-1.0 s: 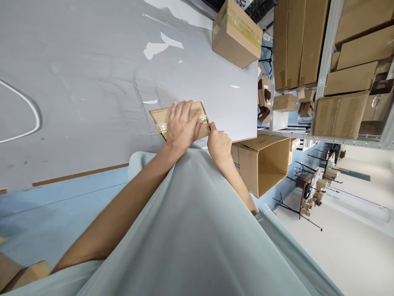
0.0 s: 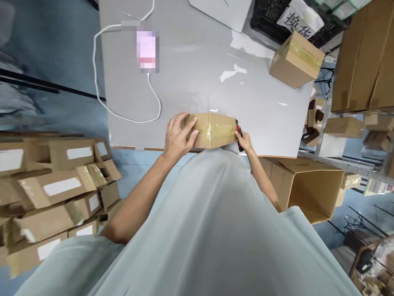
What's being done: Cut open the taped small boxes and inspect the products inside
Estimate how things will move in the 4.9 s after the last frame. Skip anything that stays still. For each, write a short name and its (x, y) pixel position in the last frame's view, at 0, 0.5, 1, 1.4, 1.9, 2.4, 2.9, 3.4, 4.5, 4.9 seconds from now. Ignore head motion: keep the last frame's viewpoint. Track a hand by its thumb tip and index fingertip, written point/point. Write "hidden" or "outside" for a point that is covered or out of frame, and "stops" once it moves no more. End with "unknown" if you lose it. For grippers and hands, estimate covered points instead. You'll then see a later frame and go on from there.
small taped cardboard box: (211, 132) (230, 127) (231, 129) (231, 128) (231, 127) (230, 129) (230, 128) (229, 129) (222, 129) (222, 128)
red and black utility knife: (239, 133) (254, 134) (231, 131) (223, 129) (221, 128) (235, 128) (268, 134) (272, 131) (245, 130) (234, 132)
left hand: (199, 133)/(198, 118) (218, 134)/(209, 115) (216, 137)/(217, 117) (217, 137)/(218, 116) (218, 136)/(217, 116) (219, 137)/(214, 116) (223, 134)/(212, 117) (223, 133)/(210, 115) (204, 119)/(207, 116) (210, 118)/(210, 114)
right hand: (234, 129)/(235, 135) (251, 133)/(249, 134) (228, 132)/(228, 129) (221, 132)/(221, 129) (223, 130)/(222, 127) (230, 129)/(228, 131) (266, 134)/(259, 135) (268, 131)/(266, 132) (240, 130)/(241, 128) (230, 134)/(232, 123)

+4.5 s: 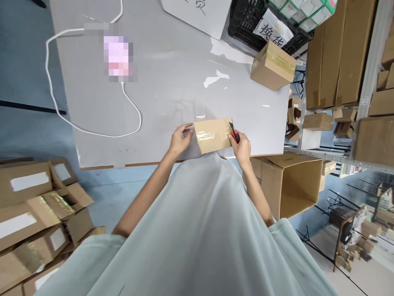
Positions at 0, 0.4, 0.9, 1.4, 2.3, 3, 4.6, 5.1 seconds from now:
red and black utility knife: (235, 134) (225, 137) (201, 143) (198, 150) (236, 137) (236, 138) (249, 139) (249, 139)
left hand: (194, 127)/(195, 123) (200, 126)/(199, 122) (198, 126)/(201, 123) (198, 125)/(200, 123) (228, 135)/(231, 132) (229, 134)/(232, 132) (200, 140)/(191, 136) (193, 134)/(191, 139)
right hand: (230, 135)/(231, 132) (222, 140)/(223, 129) (202, 147)/(203, 135) (200, 159)/(204, 145) (234, 138)/(237, 129) (236, 141)/(237, 136) (231, 136)/(229, 131) (234, 131)/(232, 128)

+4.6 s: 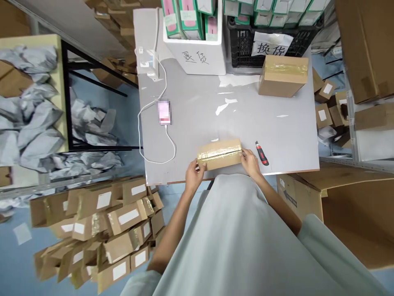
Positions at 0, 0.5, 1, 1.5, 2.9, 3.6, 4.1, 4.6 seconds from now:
small taped cardboard box: (219, 154) (217, 155) (216, 157) (218, 156) (221, 164) (219, 164) (213, 154) (211, 220)
green and pink product box: hidden hidden hidden hidden (220, 152) (217, 152) (235, 142) (238, 127)
left hand: (207, 163)/(202, 159) (202, 158)/(203, 162) (207, 166)/(203, 162) (212, 168)/(220, 156) (234, 162)/(232, 160) (230, 176)/(230, 158) (225, 169)/(228, 148) (235, 167)/(234, 139)
right hand: (239, 155)/(238, 150) (239, 150)/(239, 147) (232, 148)/(232, 133) (232, 155)/(225, 143) (234, 149)/(228, 146) (235, 150)/(227, 143) (249, 159)/(251, 144) (240, 166)/(237, 147)

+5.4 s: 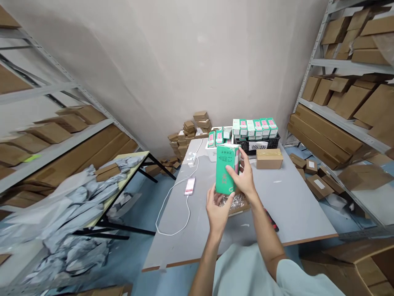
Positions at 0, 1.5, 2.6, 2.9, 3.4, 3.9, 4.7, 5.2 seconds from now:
green and pink product box: (227, 169) (232, 167) (217, 146) (216, 145) (220, 147) (217, 143) (229, 145) (223, 145)
left hand: (230, 193)/(218, 184) (223, 188)/(210, 180) (207, 128)/(198, 119) (211, 129)/(202, 121) (212, 135)/(205, 116) (216, 133)/(200, 117) (216, 137)/(213, 117) (221, 142)/(209, 120)
right hand: (226, 168)/(238, 148) (247, 161)/(252, 159) (234, 163)/(222, 168) (223, 172)/(236, 155) (231, 172)/(230, 159) (221, 176)/(236, 154) (238, 168)/(235, 156) (234, 167)/(235, 151)

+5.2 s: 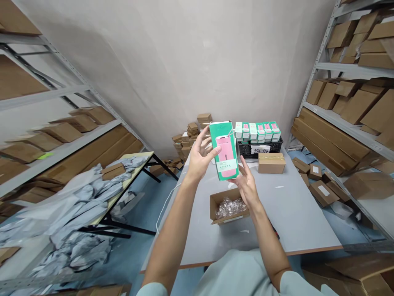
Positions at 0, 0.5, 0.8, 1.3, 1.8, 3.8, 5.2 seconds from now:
small taped cardboard box: (229, 206) (229, 206) (229, 206) (229, 206) (229, 206) (229, 206) (204, 227)
green and pink product box: (224, 150) (236, 150) (234, 150) (237, 157) (244, 178) (227, 144) hidden
left hand: (222, 148)/(211, 126) (220, 160)/(226, 144) (231, 173)/(233, 158) (236, 180)/(223, 160) (228, 178)/(225, 164) (225, 155)/(225, 152) (181, 249)/(189, 245)
right hand: (234, 174)/(236, 156) (242, 170)/(237, 162) (244, 168)/(233, 166) (245, 170)/(260, 151) (239, 192)/(247, 183) (229, 149)/(232, 150) unknown

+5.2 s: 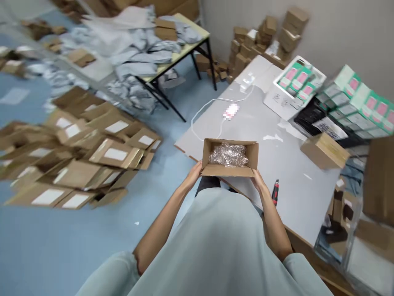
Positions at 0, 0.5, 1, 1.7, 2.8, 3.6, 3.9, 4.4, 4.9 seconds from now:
small taped cardboard box: (230, 159) (148, 157) (73, 137) (91, 128) (91, 131) (123, 139) (110, 132) (119, 134) (123, 136)
left hand: (206, 160)/(210, 159) (118, 174)/(138, 169) (45, 160)/(68, 157) (72, 143)/(85, 142) (62, 150)/(78, 150) (108, 150)/(115, 150) (93, 143)/(100, 143) (98, 151)/(112, 152) (106, 151)/(118, 152)

